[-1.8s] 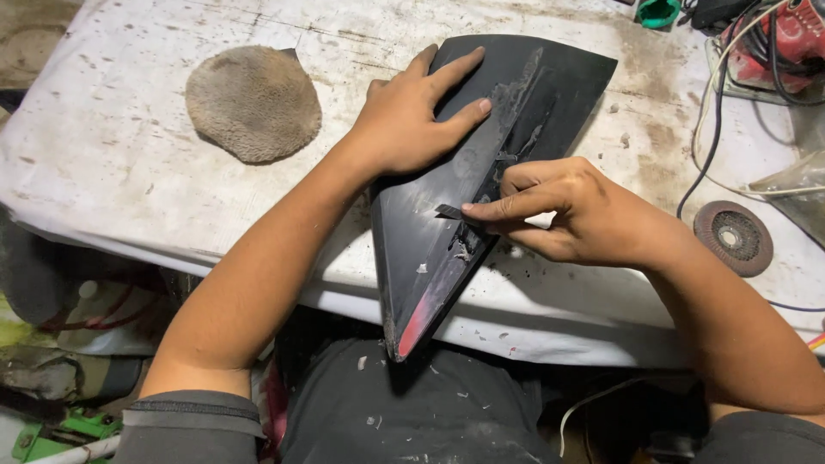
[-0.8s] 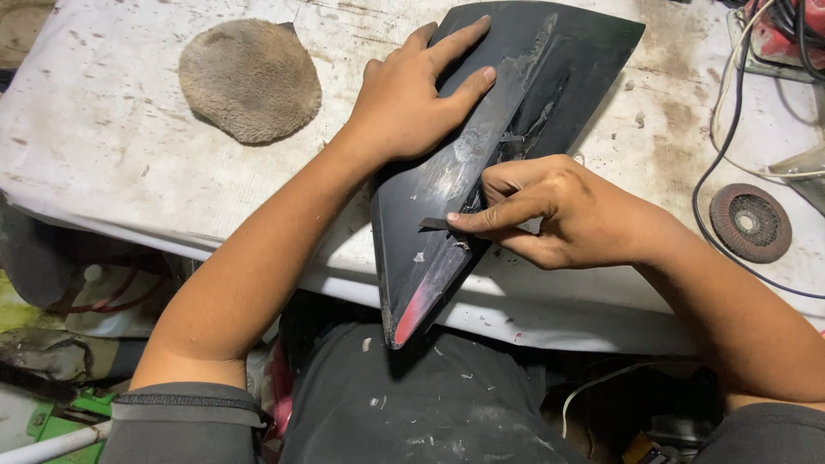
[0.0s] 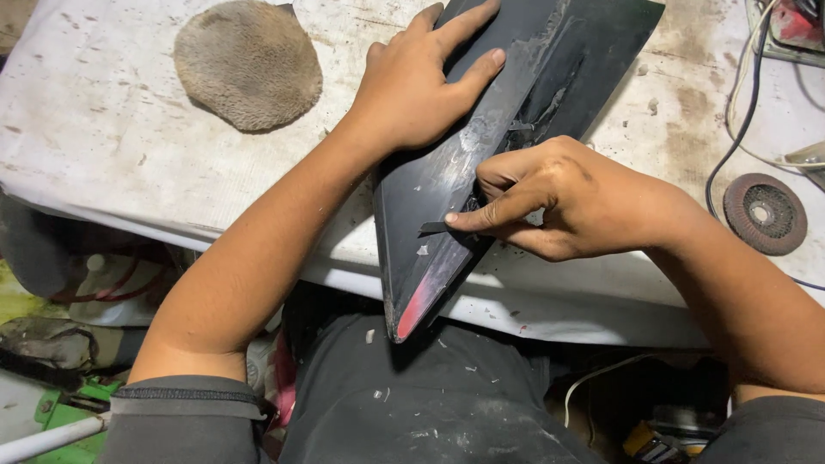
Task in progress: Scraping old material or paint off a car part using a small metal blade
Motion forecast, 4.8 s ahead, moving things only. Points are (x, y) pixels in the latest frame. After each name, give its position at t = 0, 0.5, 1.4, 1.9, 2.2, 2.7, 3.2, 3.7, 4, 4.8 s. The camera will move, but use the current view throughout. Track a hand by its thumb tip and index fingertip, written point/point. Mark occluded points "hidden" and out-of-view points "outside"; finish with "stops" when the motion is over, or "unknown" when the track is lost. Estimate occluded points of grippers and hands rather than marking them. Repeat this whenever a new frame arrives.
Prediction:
black plastic body panel with red tip: (486, 126) (486, 127) (486, 128) (487, 127) (486, 126) (486, 160) (481, 134) stops
small metal blade: (438, 227) (437, 230) (436, 228) (432, 231) (430, 233) (533, 50) (522, 60) (519, 54) stops
left hand: (498, 55)/(494, 4) (498, 54)/(493, 11) (494, 51)/outside (494, 51)/(490, 4) (492, 51)/(487, 10) (496, 133)/(496, 127) (468, 230)/(458, 228) (456, 223)/(459, 235) (472, 232)/(466, 224) (437, 224)/(444, 233)
right hand: (488, 227)/(444, 230) (492, 228)/(442, 231) (493, 226)/(445, 226) (483, 225)/(437, 229) (486, 227)/(435, 230) (555, 81)/(543, 45) (543, 80)/(528, 57) (540, 75)/(527, 53) (541, 76)/(525, 55) (538, 79)/(523, 60)

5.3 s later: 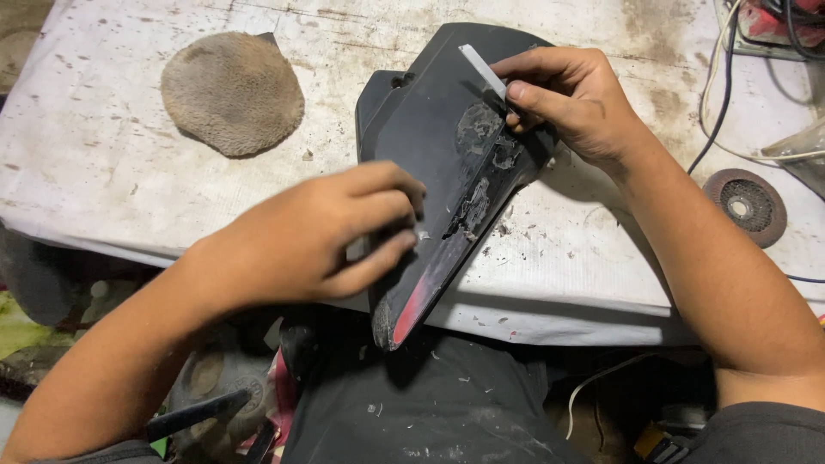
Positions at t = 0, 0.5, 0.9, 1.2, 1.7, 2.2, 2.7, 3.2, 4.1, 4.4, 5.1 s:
black plastic body panel with red tip: (452, 157) (473, 152) (460, 141) stops
small metal blade: (485, 72) (481, 198) (458, 214) (450, 219) (438, 228) (430, 232) (439, 233) (455, 232) (407, 302) (445, 257) (454, 229)
left hand: (411, 244)/(413, 230) (461, 127)/(466, 87) (429, 144)/(448, 89) (430, 145)/(446, 91) (429, 142)/(446, 92) (422, 133)/(445, 90) (423, 135)/(441, 89) (424, 140)/(441, 89) (424, 133)/(444, 91) (424, 135)/(442, 90) (435, 150)/(443, 90)
right hand: (508, 92)/(492, 72) (506, 212)/(496, 203) (484, 239)/(470, 216) (481, 242)/(464, 222) (478, 247)/(450, 228) (480, 247)/(441, 229) (484, 252)/(463, 229) (493, 259)/(471, 226) (477, 295)/(413, 305) (503, 274)/(463, 255) (491, 264)/(470, 235)

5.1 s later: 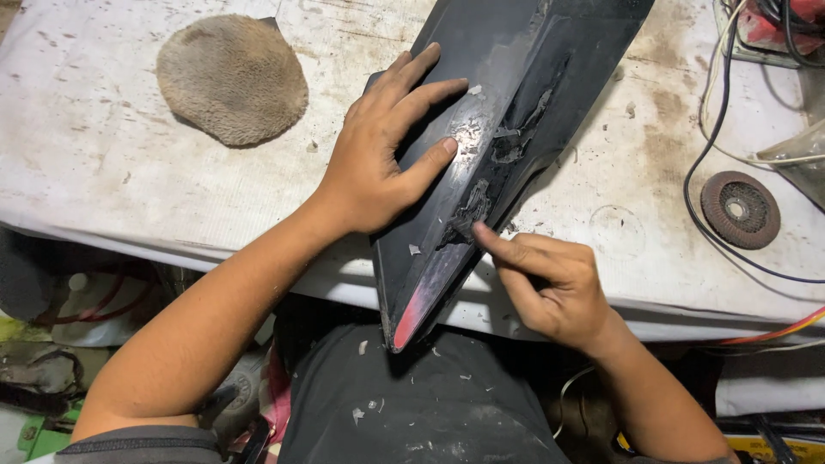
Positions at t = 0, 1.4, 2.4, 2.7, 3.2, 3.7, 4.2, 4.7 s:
small metal blade: (465, 226) (462, 214) (446, 232) (445, 233) (461, 214) (452, 230) (443, 235) (439, 236)
left hand: (450, 145)/(460, 83) (446, 137)/(460, 84) (447, 137)/(461, 86) (449, 136)/(462, 85) (447, 137)/(458, 85) (447, 137)/(460, 86) (447, 136)/(461, 85) (432, 118)/(458, 84)
right hand: (501, 261)/(484, 232) (489, 244)/(477, 217) (488, 256)/(460, 233) (484, 257)/(459, 234) (493, 240)/(480, 211) (488, 258)/(466, 232) (486, 258)/(457, 236) (481, 256)/(452, 235)

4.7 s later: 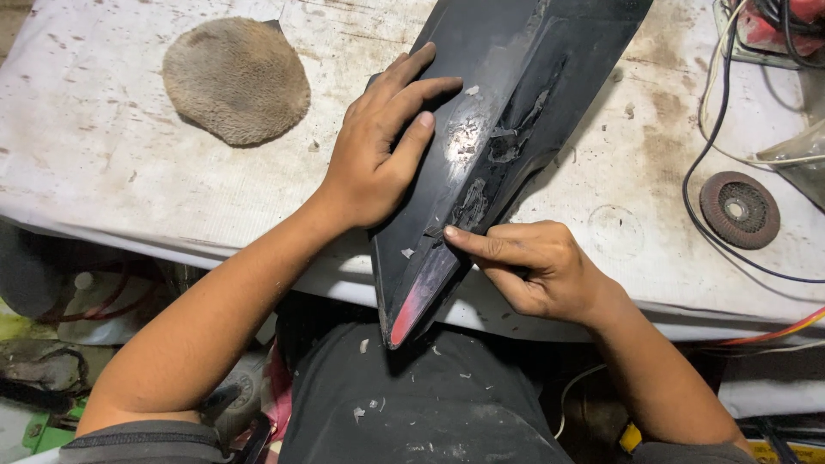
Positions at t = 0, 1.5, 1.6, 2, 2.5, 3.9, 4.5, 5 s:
black plastic body panel with red tip: (477, 137) (482, 141) (475, 146) (467, 146) (465, 150) (457, 157) (469, 128) (465, 83)
small metal blade: (438, 233) hidden hidden hidden hidden outside outside (448, 95)
left hand: (430, 117)/(457, 83) (461, 257)/(474, 218) (466, 260)/(478, 234) (449, 227)/(449, 243) (467, 238)/(459, 251) (434, 242)/(455, 225) (432, 271)/(411, 183) (397, 197)/(364, 112)

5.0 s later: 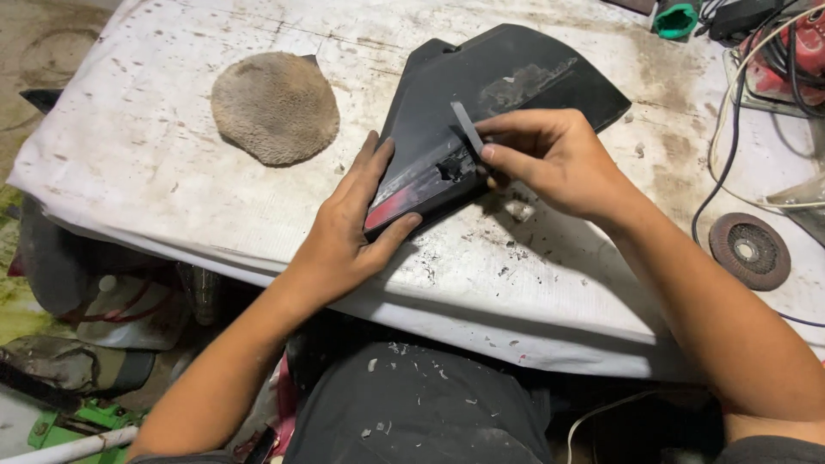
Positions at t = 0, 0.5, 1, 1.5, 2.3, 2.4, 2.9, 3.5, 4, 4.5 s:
black plastic body panel with red tip: (483, 119) (481, 118) (473, 127) (474, 131) (478, 132) (476, 131) (461, 129) (462, 120) (453, 124) (451, 121)
small metal blade: (468, 129) (451, 153) (446, 171) (440, 174) (377, 230) (408, 206) (491, 134) (487, 162) (467, 168) (454, 210)
left hand: (415, 219)/(390, 140) (417, 231)/(387, 139) (418, 250)/(379, 162) (408, 250)/(373, 161) (405, 255)/(377, 158) (416, 250)/(376, 159) (474, 322)/(436, 222) (452, 176)/(450, 97) (459, 199)/(440, 112) (480, 273)/(438, 112)
right hand: (484, 156)/(466, 136) (465, 187)/(453, 147) (467, 198)/(454, 169) (458, 203)/(444, 172) (410, 250)/(379, 227) (443, 230)/(416, 201) (514, 155)/(494, 129) (517, 186)/(499, 158) (501, 182)/(485, 166) (493, 219)/(471, 212)

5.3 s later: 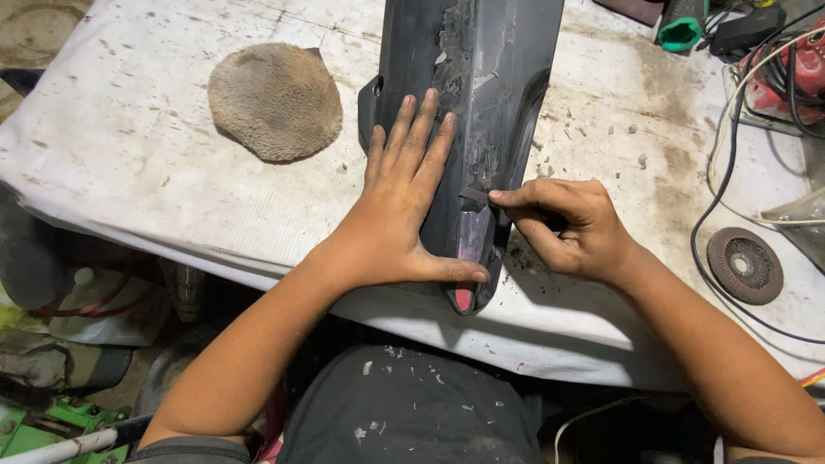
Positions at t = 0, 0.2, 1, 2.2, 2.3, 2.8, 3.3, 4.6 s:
small metal blade: (478, 197) (471, 228) (477, 204) (481, 207) (481, 210) (474, 215) (465, 184) (477, 210)
right hand: (522, 214)/(498, 197) (512, 239)/(483, 231) (518, 216)/(497, 205) (515, 221)/(500, 211) (521, 226)/(501, 214) (513, 230)/(494, 218) (497, 199)/(486, 193) (515, 228)/(500, 221)

